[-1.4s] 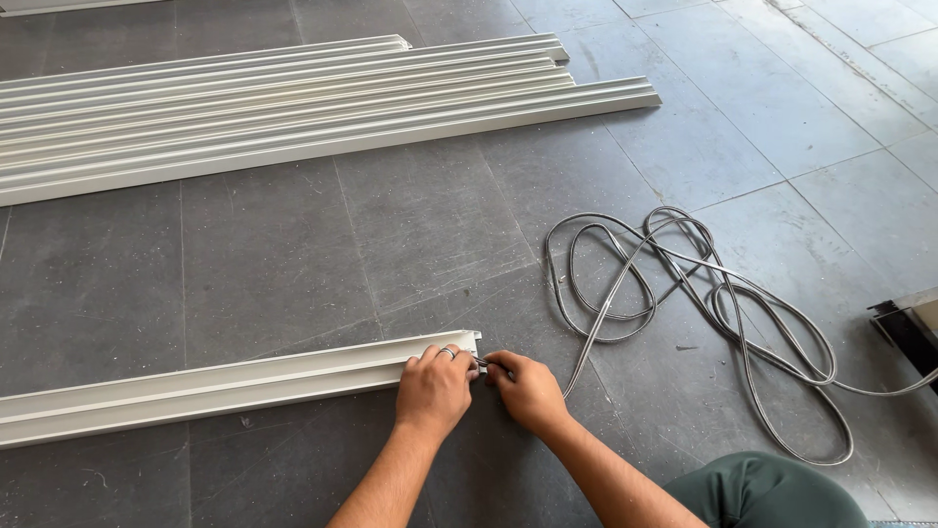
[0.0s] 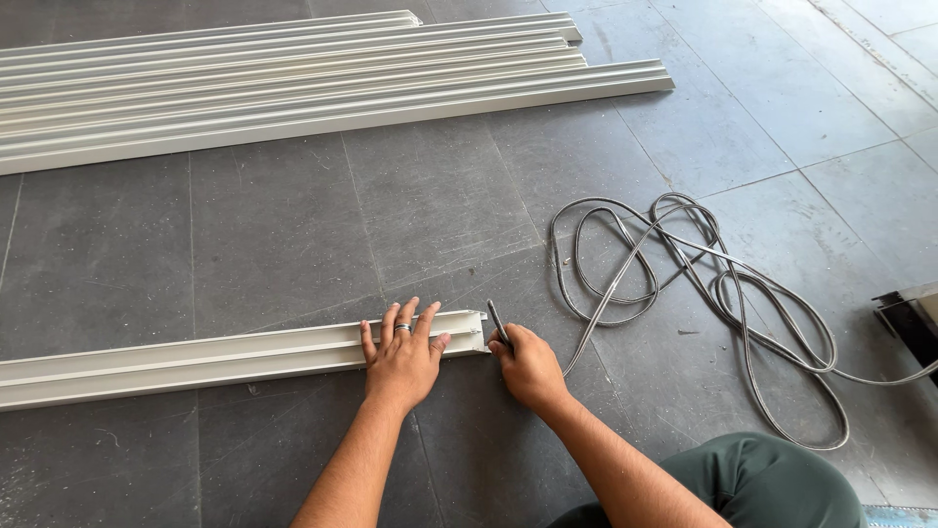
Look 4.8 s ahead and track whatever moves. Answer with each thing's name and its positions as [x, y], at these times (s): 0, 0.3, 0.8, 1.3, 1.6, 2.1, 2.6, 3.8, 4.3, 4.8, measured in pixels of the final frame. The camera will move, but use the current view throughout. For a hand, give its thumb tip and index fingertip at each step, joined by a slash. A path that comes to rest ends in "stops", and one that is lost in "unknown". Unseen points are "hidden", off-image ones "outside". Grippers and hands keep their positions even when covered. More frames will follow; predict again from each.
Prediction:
long grey seal strip: [689, 267] [697, 269] [691, 266] [687, 265] [686, 264] [687, 265] [687, 265] [686, 263] [685, 265] [656, 299]
left hand: [446, 335]/[433, 305] [447, 337]/[434, 304] [468, 352]/[468, 330] [472, 346]/[470, 339] [461, 336]/[465, 337] [451, 339]/[458, 341] [445, 344]/[459, 340] [459, 348]/[453, 341] [452, 348]/[444, 331] [229, 377]/[191, 352]
right hand: [495, 346]/[497, 343] [554, 311]/[575, 287] [489, 352]/[484, 341] [493, 343]/[488, 334] [492, 350]/[486, 343] [493, 351]/[485, 344] [489, 354]/[483, 344] [485, 355]/[486, 350] [471, 359]/[479, 350] [469, 358]/[479, 352]

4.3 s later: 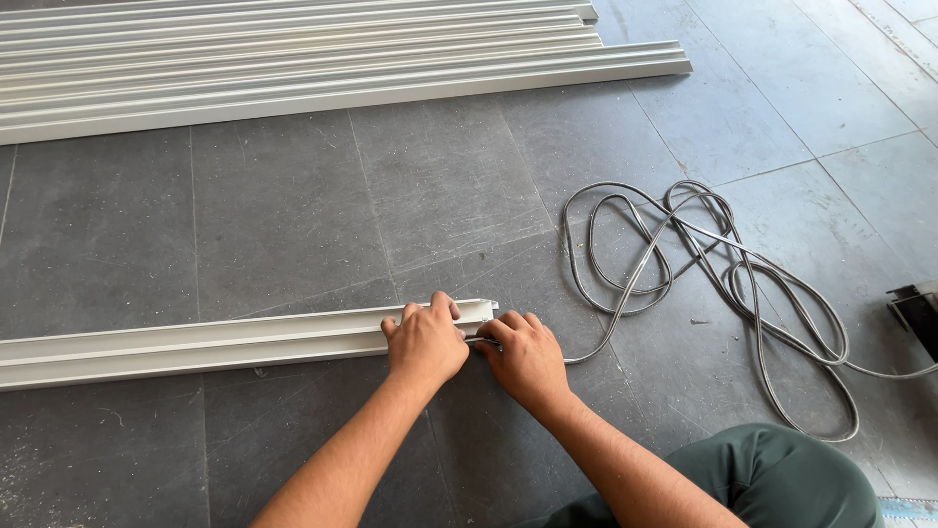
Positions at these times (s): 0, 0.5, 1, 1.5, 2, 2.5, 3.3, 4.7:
long white aluminium profile: [246, 343] [246, 343] [246, 343] [201, 346] [245, 323] [308, 312] [319, 307] [391, 296]
long grey seal strip: [702, 255] [673, 290] [888, 330] [794, 302] [765, 288] [763, 274] [729, 291] [813, 268]
left hand: [458, 334]/[451, 317] [231, 359]/[191, 334] [182, 370]/[177, 363] [178, 352]/[165, 350] [178, 339]/[156, 337] [197, 332]/[180, 335] [163, 343]/[130, 335] [195, 338]/[164, 334]
right hand: [478, 346]/[486, 337] [476, 345]/[486, 339] [894, 321]/[905, 312] [427, 346]/[427, 342] [562, 296]/[565, 285] [487, 309]/[480, 295] [403, 307]/[408, 303] [404, 310]/[401, 299]

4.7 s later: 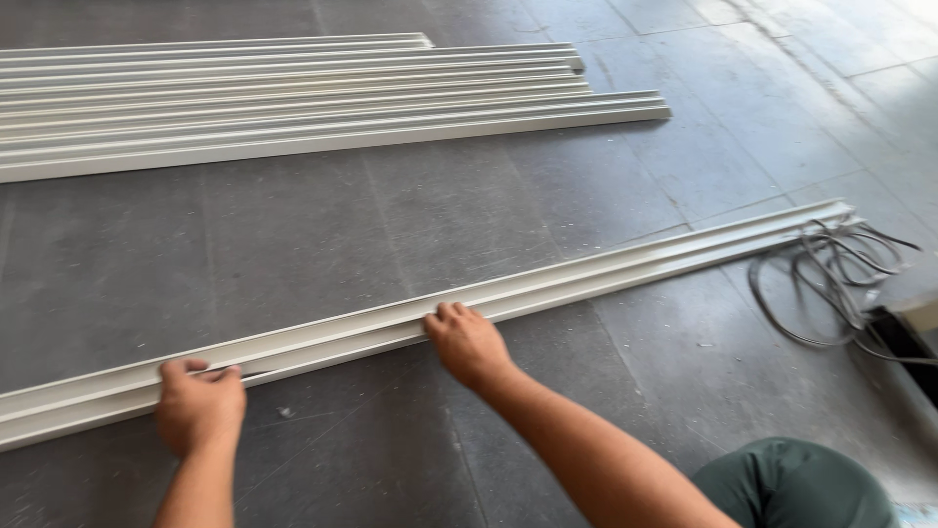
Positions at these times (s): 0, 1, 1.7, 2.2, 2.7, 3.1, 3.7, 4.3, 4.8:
long white aluminium profile: [418, 321] [337, 349] [413, 318] [405, 320] [403, 316] [404, 313] [390, 322] [404, 319] [434, 317]
long grey seal strip: [828, 271] [277, 379] [514, 309] [419, 333] [446, 320] [446, 318] [477, 314] [663, 308] [691, 307]
left hand: [231, 372]/[199, 369] [243, 376]/[217, 370] [178, 383]/[150, 380] [68, 420]/[26, 413] outside [49, 434]/[46, 425] [142, 416]/[128, 385] [182, 376]/[183, 373] [286, 364]/[288, 356]
right hand: [437, 333]/[432, 323] [367, 361]/[374, 355] [520, 307]/[512, 301] [426, 332]/[428, 330] [456, 314]/[464, 312] [456, 313]/[464, 311] [471, 308]/[473, 309] [487, 316]/[483, 314] [545, 314]/[541, 309]

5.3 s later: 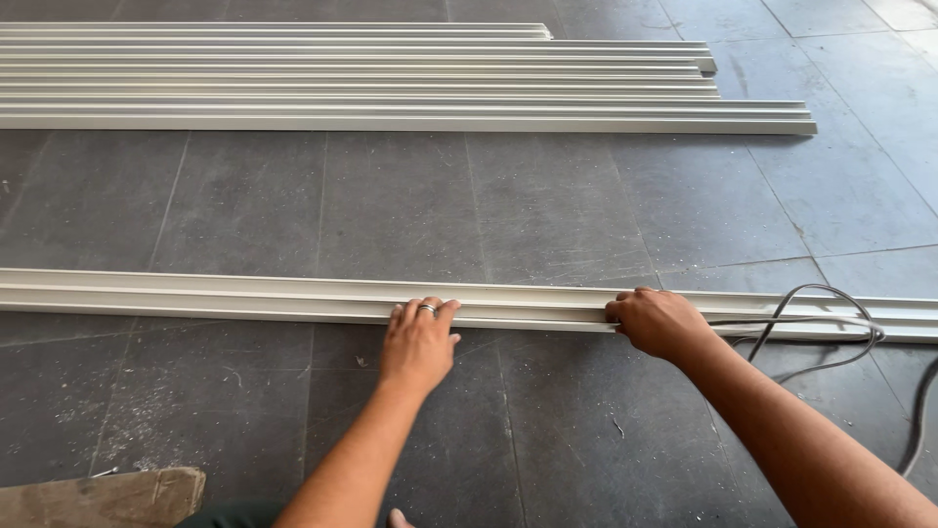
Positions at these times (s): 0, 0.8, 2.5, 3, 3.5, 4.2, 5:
long white aluminium profile: [476, 305] [403, 302] [403, 303] [403, 303] [403, 303] [510, 304] [547, 303]
long grey seal strip: [784, 320] [776, 378] [760, 377] hidden hidden [799, 342] [824, 341]
left hand: [455, 337]/[449, 304] [464, 339]/[466, 295] [459, 343]/[462, 298] [457, 341]/[461, 298] [458, 340]/[461, 297] [478, 323]/[475, 312] [477, 317]/[473, 315]
right hand: [617, 327]/[617, 322] [697, 327]/[681, 320] [743, 336]/[723, 320] unknown

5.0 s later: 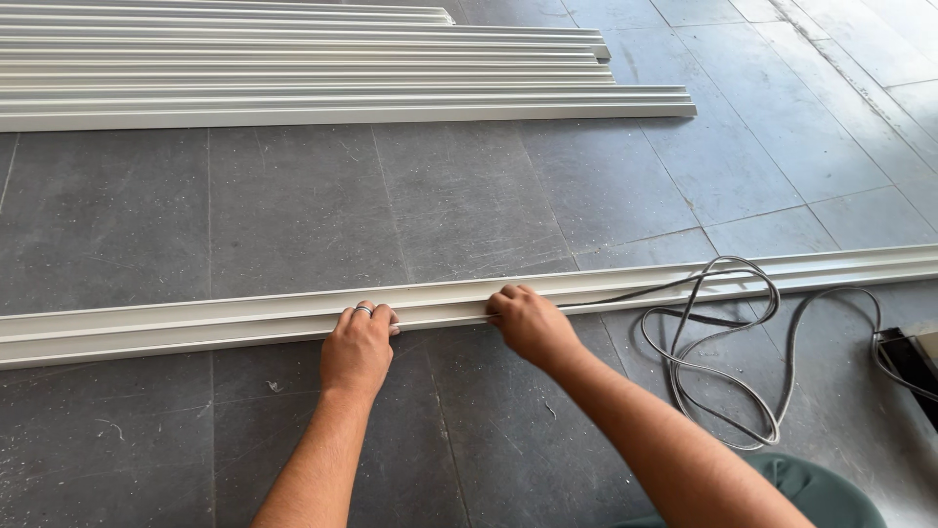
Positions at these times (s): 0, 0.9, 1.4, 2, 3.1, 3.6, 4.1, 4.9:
long white aluminium profile: [462, 302] [453, 317] [459, 317] [430, 322] [437, 308] [437, 306] [407, 301] [429, 298]
long grey seal strip: [701, 308] [581, 344] [597, 292] [780, 337] [789, 363] [841, 348] [742, 323] [821, 344]
left hand: [391, 325]/[386, 323] [349, 338]/[353, 333] [364, 343]/[356, 336] [232, 349]/[227, 340] [389, 325]/[381, 321] [334, 322]/[326, 317] [277, 322]/[284, 305] [497, 318]/[485, 311]
right hand: [488, 315]/[493, 314] [388, 339]/[389, 337] [557, 333]/[562, 325] [801, 332]/[792, 340] [591, 331]/[602, 323] [710, 339]/[725, 332] [763, 333]/[752, 317] [693, 330]/[711, 333]

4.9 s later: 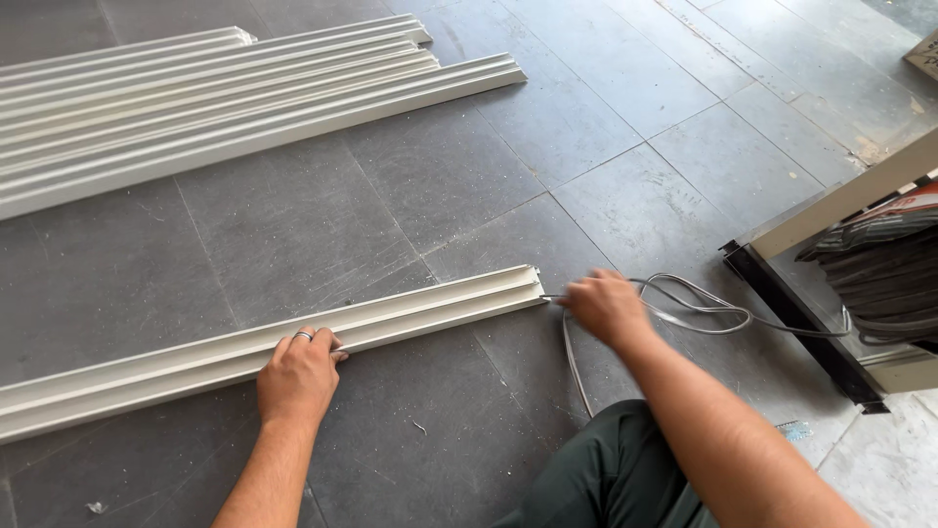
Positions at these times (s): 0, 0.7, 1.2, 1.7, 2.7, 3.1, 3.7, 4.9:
long white aluminium profile: [271, 349] [292, 314] [311, 327] stops
long grey seal strip: [652, 290] [666, 306] [666, 306] [666, 306] [669, 284] [669, 288] [664, 282] [677, 269]
flat blue saw blade: [793, 431] [738, 427] [670, 270] [553, 321] [549, 280] [546, 302] [533, 302] [539, 337]
left hand: [342, 353]/[329, 348] [268, 385]/[230, 346] [425, 347]/[404, 310] [540, 297]/[528, 272] [555, 289]/[548, 284] [553, 287]/[548, 282] [550, 276]/[543, 272] [545, 265]/[545, 261]
right hand: [557, 301]/[577, 299] [774, 459]/[782, 449] [703, 294]/[684, 296] [553, 339]/[555, 329] [551, 302]/[552, 295] [550, 322]/[550, 314] [546, 315]/[547, 309] [566, 271]/[563, 264]

